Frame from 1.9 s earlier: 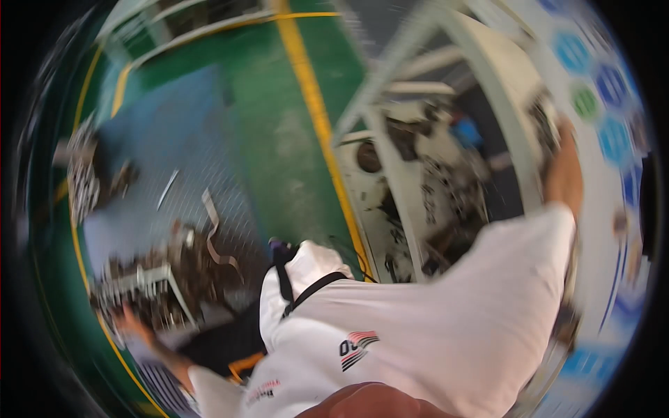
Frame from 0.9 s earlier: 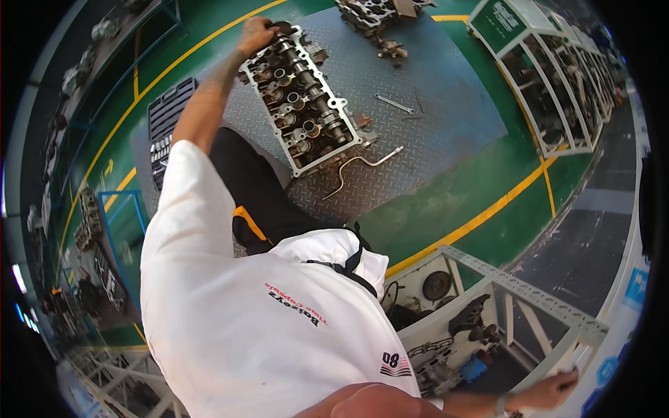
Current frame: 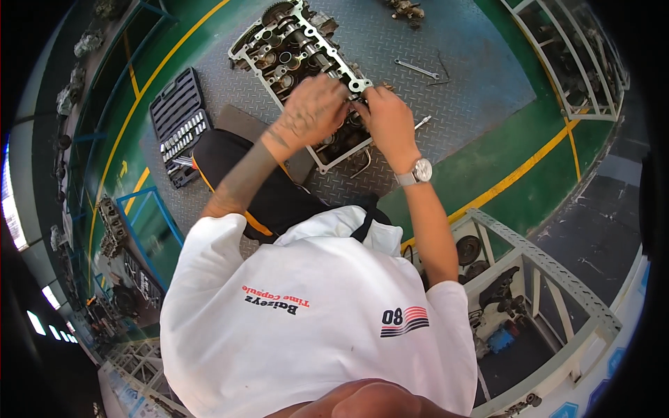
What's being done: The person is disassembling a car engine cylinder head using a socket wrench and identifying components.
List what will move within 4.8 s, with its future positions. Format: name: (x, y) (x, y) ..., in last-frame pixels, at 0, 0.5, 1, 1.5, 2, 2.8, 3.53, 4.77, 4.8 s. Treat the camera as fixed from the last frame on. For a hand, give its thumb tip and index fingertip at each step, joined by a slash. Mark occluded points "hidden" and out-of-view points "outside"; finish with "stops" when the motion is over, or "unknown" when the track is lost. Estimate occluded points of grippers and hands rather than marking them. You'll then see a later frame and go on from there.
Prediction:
small metal camshaft bearing cap: hidden hidden hidden (363, 86) (359, 90) (352, 98) (358, 96) (352, 89) (352, 88)
left hand: (343, 100)/(340, 88) (348, 113)/(345, 103) (351, 111)/(352, 106) (361, 100)/(344, 89) (358, 107)/(344, 93) (352, 118)/(335, 98) (362, 110)/(346, 95) stops
right hand: (362, 107)/(369, 102) (368, 106)/(363, 100) (368, 104)/(374, 101) (360, 92)/(360, 85) (366, 97)/(362, 89) (358, 101)/(350, 99) (364, 107)/(354, 101) (358, 101)/(354, 87) (358, 102)/(353, 89)

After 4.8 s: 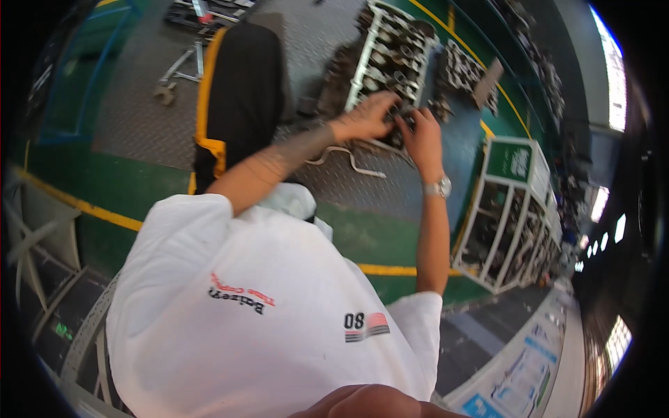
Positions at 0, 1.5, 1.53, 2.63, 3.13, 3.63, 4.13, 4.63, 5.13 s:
metal camshaft with sprocket: (414, 71) (414, 71) (414, 71) (414, 71) (414, 71) (414, 71) (414, 71) (414, 71) (390, 85)
small metal camshaft bearing cap: (403, 110) (404, 116) (405, 115) (405, 108) (448, 158) (369, 230) hidden hidden hidden
left hand: (394, 125)/(400, 106) (397, 120)/(398, 108) (397, 121)/(398, 109) (398, 114)/(405, 94) (441, 164)/(445, 153) (368, 231)/(377, 223) (377, 220)/(379, 220) (410, 103)/(419, 95) (420, 28)/(415, 18)
right hand: (403, 121)/(409, 112) (405, 116)/(408, 114) (406, 116)/(408, 113) (408, 103)/(412, 104) (458, 162)/(452, 159) (376, 229)/(373, 225) outside outside outside

